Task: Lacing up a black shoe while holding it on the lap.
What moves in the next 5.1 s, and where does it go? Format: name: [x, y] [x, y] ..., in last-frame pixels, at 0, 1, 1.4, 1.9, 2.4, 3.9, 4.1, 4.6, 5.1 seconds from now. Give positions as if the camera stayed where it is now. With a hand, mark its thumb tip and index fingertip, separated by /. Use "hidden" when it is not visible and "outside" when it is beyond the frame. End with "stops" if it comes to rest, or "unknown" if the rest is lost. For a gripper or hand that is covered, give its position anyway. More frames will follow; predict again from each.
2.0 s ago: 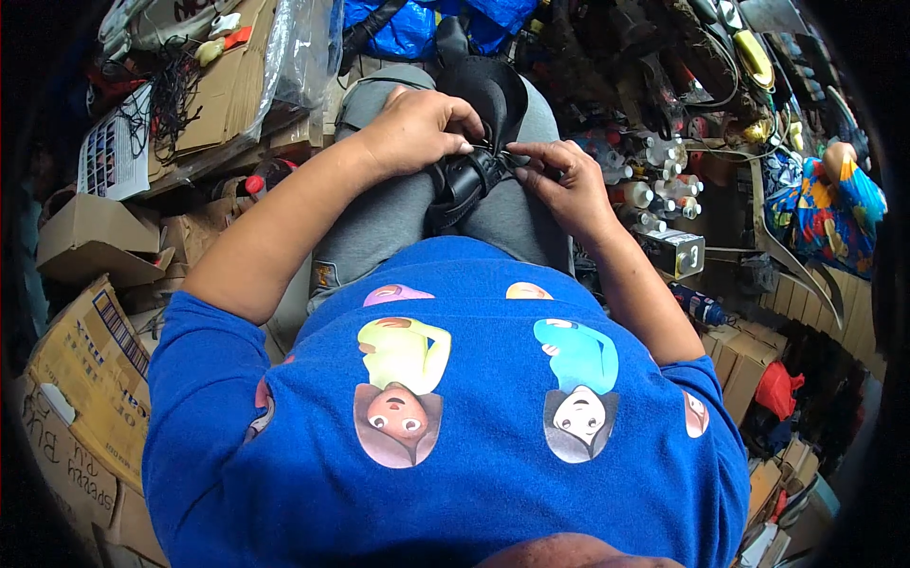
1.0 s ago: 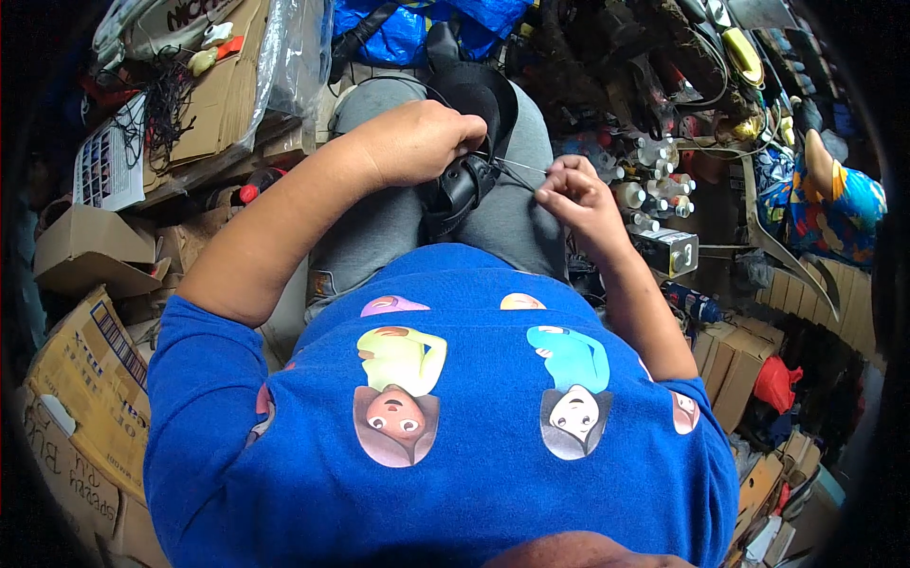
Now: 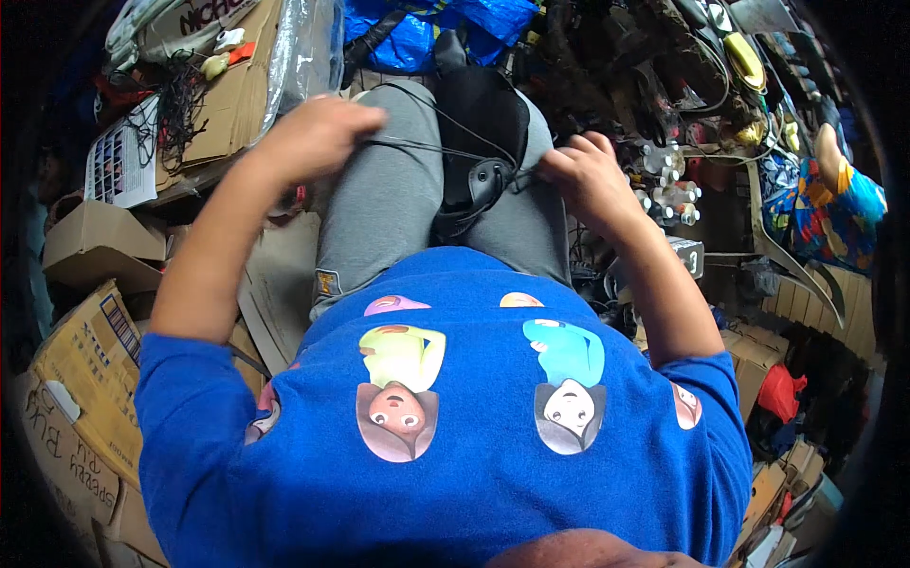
black leather shoe: [476, 153] [466, 152] [466, 152] [466, 152] [468, 174] [465, 160] [465, 160] [461, 161] [466, 151]
thin black lace: [455, 152] [514, 176] [517, 170] [513, 157] [526, 166] [494, 151] [494, 153] [491, 138] [452, 143]
right hand: [557, 175]/[550, 169] [704, 260]/[708, 253] [538, 188]/[547, 170] [619, 190]/[619, 180] [578, 159]/[576, 149] [515, 167]/[504, 156] [518, 169]/[501, 156] [507, 153]/[505, 151] [533, 181]/[542, 167]

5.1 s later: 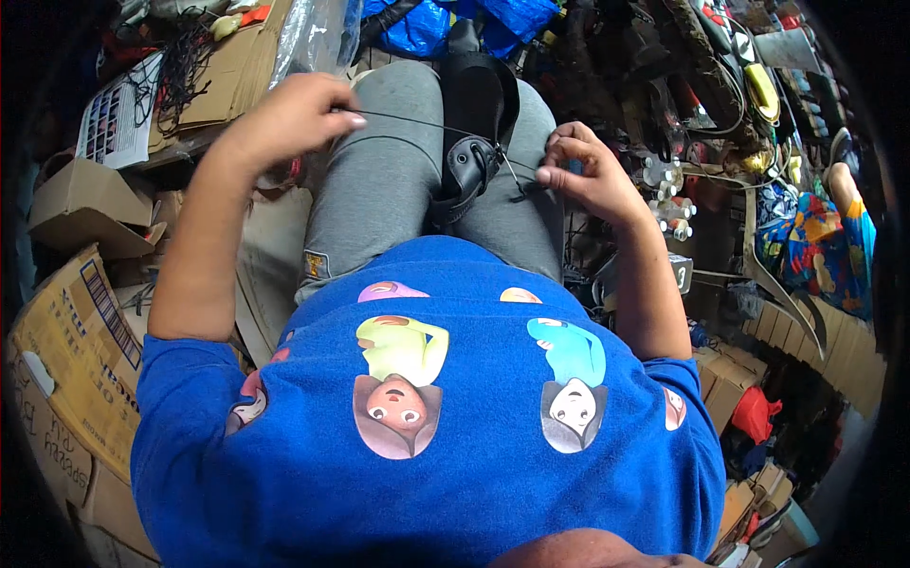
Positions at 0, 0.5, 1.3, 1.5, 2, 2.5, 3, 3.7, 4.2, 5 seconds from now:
black leather shoe: [473, 142] [471, 70] [469, 132] [469, 132] [476, 95] [499, 146] [481, 147] [487, 148] [484, 167] [483, 154]
thin black lace: [462, 132] [529, 149] [516, 146] [523, 149] [540, 153] [540, 153] [431, 143] [542, 168] [520, 160] [524, 166]
left hand: [356, 129]/[353, 113] [514, 165]/[513, 122] [331, 28]/[326, 66] [322, 45]/[318, 83] [479, 205]/[486, 131] [457, 227]/[492, 156] [455, 136]/[465, 104] [481, 115]/[484, 94] [518, 147]/[529, 122] [508, 137]/[519, 132]
right hand: [538, 180]/[548, 167] [552, 154]/[558, 148] [620, 136]/[613, 167] [612, 160]/[599, 176] [513, 110]/[512, 58] [530, 155]/[551, 123] [514, 154]/[513, 144] [513, 140]/[530, 132] [532, 175]/[546, 178] [548, 171]/[537, 158]

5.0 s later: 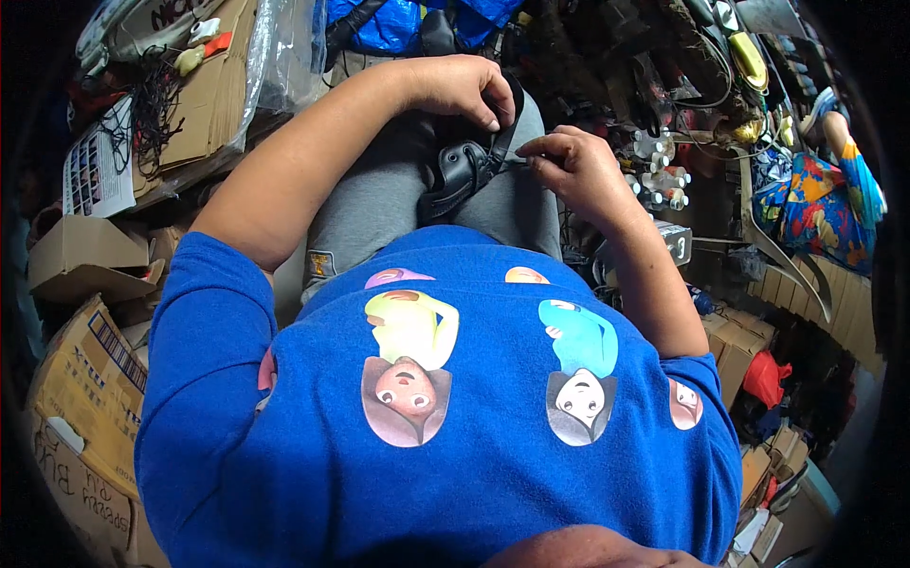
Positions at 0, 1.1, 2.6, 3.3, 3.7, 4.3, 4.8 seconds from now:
thin black lace: [512, 160] [498, 153] [484, 146] stops
left hand: [492, 133]/[503, 127] [426, 119]/[459, 80] [434, 131]/[445, 122] [433, 134]/[464, 131] [431, 131]/[465, 131] [450, 132]/[474, 134] [461, 146]/[462, 133]
right hand: [537, 165]/[525, 152] [518, 160]/[509, 145] [527, 181]/[503, 153] [534, 165]/[506, 148] [532, 161]/[506, 147] [525, 165]/[500, 146] [501, 161]/[499, 143]

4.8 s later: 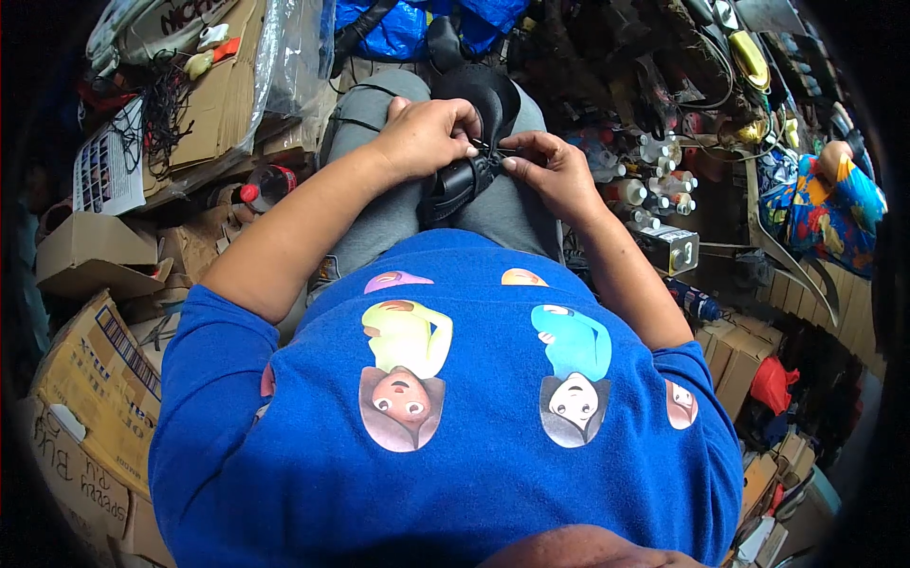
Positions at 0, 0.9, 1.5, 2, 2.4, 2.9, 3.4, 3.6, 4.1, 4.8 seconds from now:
black leather shoe: [473, 162] [468, 155] [469, 157] [470, 155] [467, 150] [449, 142] [449, 142] [455, 140] stops
thin black lace: [492, 151] [512, 164] [515, 168] [525, 158] [494, 145] [495, 140] [497, 138] [522, 149] [446, 119] [499, 141]
left hand: [464, 150]/[465, 137] [465, 139]/[468, 132] [465, 140]/[468, 135] [462, 138]/[467, 135] [453, 138]/[460, 131] [351, 130]/[363, 121] [394, 124]/[400, 115] [401, 132]/[412, 122] [383, 128]/[392, 124] [431, 106]/[435, 131]
right hand: [503, 164]/[501, 146] [543, 184]/[546, 183] [537, 185]/[541, 185] [557, 134]/[565, 129] [523, 153]/[518, 147] [597, 167]/[596, 164] [627, 56]/[606, 38] [480, 105]/[492, 74] [467, 123]/[496, 116] [545, 148]/[518, 149]

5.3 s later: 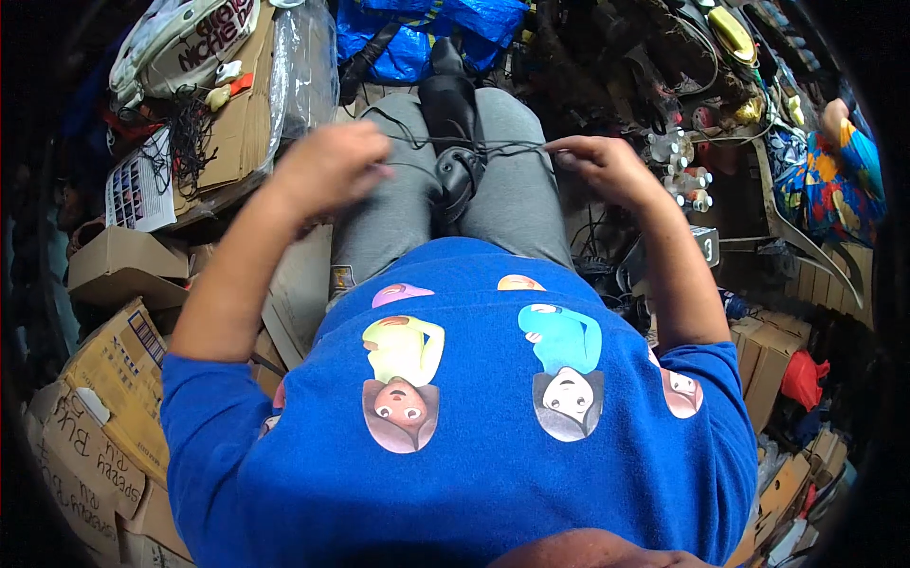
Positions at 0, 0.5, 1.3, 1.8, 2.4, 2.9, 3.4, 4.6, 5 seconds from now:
black leather shoe: [454, 151] [454, 151] [454, 151] [459, 159] [460, 158] [458, 158] [460, 157] [452, 144] [453, 118]
thin black lace: [498, 146] [502, 145] [513, 145] [501, 143] [495, 143] [480, 147] [486, 140] [497, 145] [523, 180]
left hand: [376, 163]/[374, 153] [171, 132]/[164, 109] [250, 132]/[243, 125] [485, 149]/[478, 130] [482, 141]/[486, 137] [473, 146]/[486, 139] [458, 122]/[459, 78] [332, 97]/[343, 125] [473, 207]/[459, 153]
right hand: [570, 161]/[556, 149] [692, 187]/[692, 163] [567, 147]/[567, 137] [519, 138]/[514, 126] [513, 147]/[500, 137] [509, 157]/[502, 155] [499, 139]/[497, 135] [584, 120]/[579, 140] [482, 113]/[472, 77]

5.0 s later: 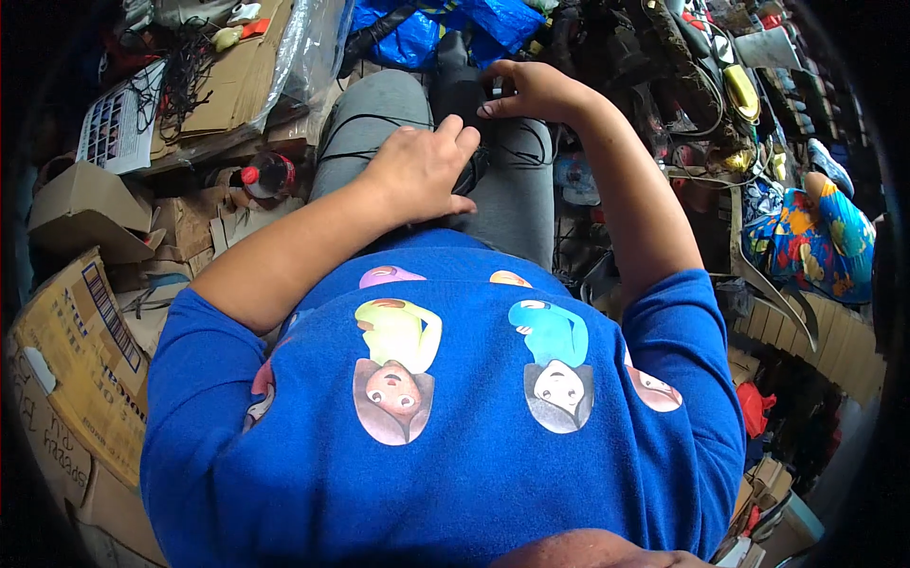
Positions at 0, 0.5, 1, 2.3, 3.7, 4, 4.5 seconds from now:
black leather shoe: [461, 111] [480, 148] [471, 164] [468, 159] stops
thin black lace: [518, 148] [518, 148] [518, 148] [507, 180] [504, 167] [499, 162] [493, 160]
left hand: [464, 202]/[460, 146] [454, 204]/[459, 164] [504, 150]/[509, 123] [495, 143]/[506, 133] [490, 133]/[509, 116] [494, 141]/[504, 125] [484, 142]/[502, 140]
right hand: [487, 111]/[484, 76] [523, 119]/[519, 124] [577, 166]/[580, 162] [536, 177]/[526, 165] [513, 174]/[506, 158] [528, 187]/[505, 161] [520, 192]/[502, 164]

